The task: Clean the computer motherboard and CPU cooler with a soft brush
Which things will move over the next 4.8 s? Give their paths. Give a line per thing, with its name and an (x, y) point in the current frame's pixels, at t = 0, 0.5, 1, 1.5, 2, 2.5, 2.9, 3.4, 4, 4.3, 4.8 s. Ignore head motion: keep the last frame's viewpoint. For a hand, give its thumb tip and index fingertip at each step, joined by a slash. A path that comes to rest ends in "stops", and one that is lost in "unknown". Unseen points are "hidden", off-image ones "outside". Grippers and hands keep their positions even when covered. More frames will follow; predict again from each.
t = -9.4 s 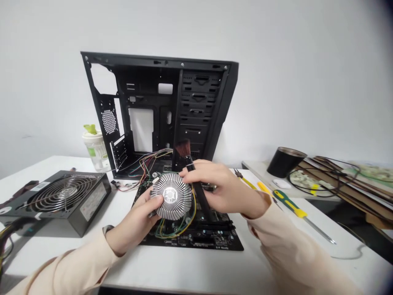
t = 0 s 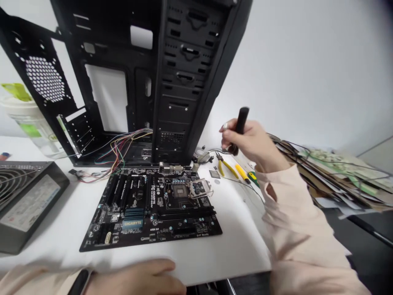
black soft brush: (239, 131) (186, 150) (172, 168) (167, 178) (167, 180) (167, 175) (168, 174) (166, 175) (165, 177) (164, 178) (169, 173)
right hand: (217, 135)/(224, 134) (179, 155)/(179, 158) (173, 167)/(174, 170) (170, 173)/(170, 177) (170, 175)/(170, 179) (168, 176)/(164, 179) (168, 177)/(170, 179) (165, 178)/(167, 179) (163, 179)/(165, 179) (163, 180)/(164, 179) (170, 175)/(165, 176)

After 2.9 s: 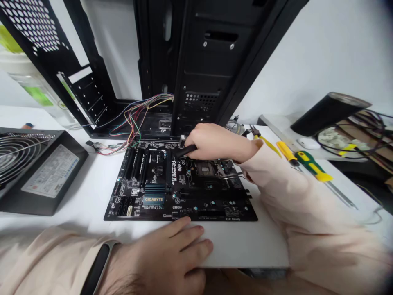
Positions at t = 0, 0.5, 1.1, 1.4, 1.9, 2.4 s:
black soft brush: (190, 149) (188, 150) (185, 152) (184, 154) (191, 148) (282, 86)
right hand: (190, 152)/(191, 155) (186, 153)/(188, 155) (184, 155)/(186, 155) (183, 155)/(184, 155) (193, 150)/(186, 152) (264, 95)/(247, 94)

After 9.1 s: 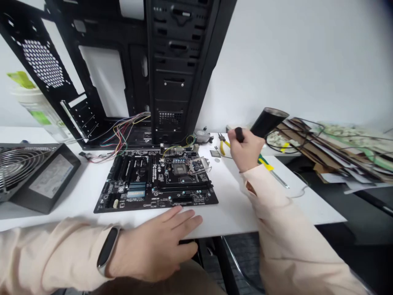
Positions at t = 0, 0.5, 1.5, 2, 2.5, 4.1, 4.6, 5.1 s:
black soft brush: (239, 135) (269, 121) (246, 148) (244, 144) (239, 149) (242, 127) (245, 131) (242, 151)
left hand: (179, 268)/(192, 247) (186, 269)/(192, 244) (186, 270)/(193, 242) (185, 269)/(192, 244) (183, 266)/(187, 244) (194, 234)/(197, 225) (196, 237)/(196, 222) (192, 243)/(184, 240)
right hand: (230, 131)/(229, 135) (255, 127)/(253, 122) (241, 150)/(235, 150) (246, 149)/(237, 145) (242, 153)/(234, 146) (239, 130)/(242, 127) (239, 134)/(241, 131) (242, 153)/(236, 151)

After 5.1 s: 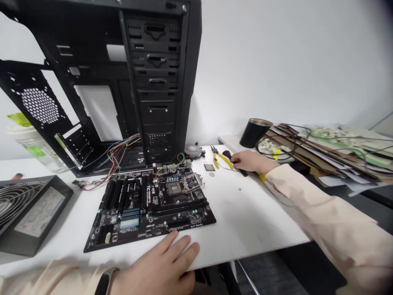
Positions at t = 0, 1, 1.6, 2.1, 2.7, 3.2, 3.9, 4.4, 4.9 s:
thin green-yellow wire: (263, 184) (249, 199) hidden hidden outside (134, 280) (131, 284) (140, 290) (137, 288)
left hand: (193, 277)/(184, 274) (185, 289)/(185, 277) (182, 271)/(187, 263) (143, 215)/(150, 215) (145, 208)/(143, 211) (152, 210)/(155, 213) (150, 208)/(149, 208) (151, 214)/(151, 211) (151, 215)/(148, 212)
right hand: (237, 165)/(231, 164) (222, 167)/(223, 172) (242, 155)/(243, 151) (145, 269)/(158, 237) (139, 214)/(141, 204) (147, 207)/(149, 209) (150, 206)/(151, 208) (150, 212)/(154, 218) (152, 205)/(151, 211)

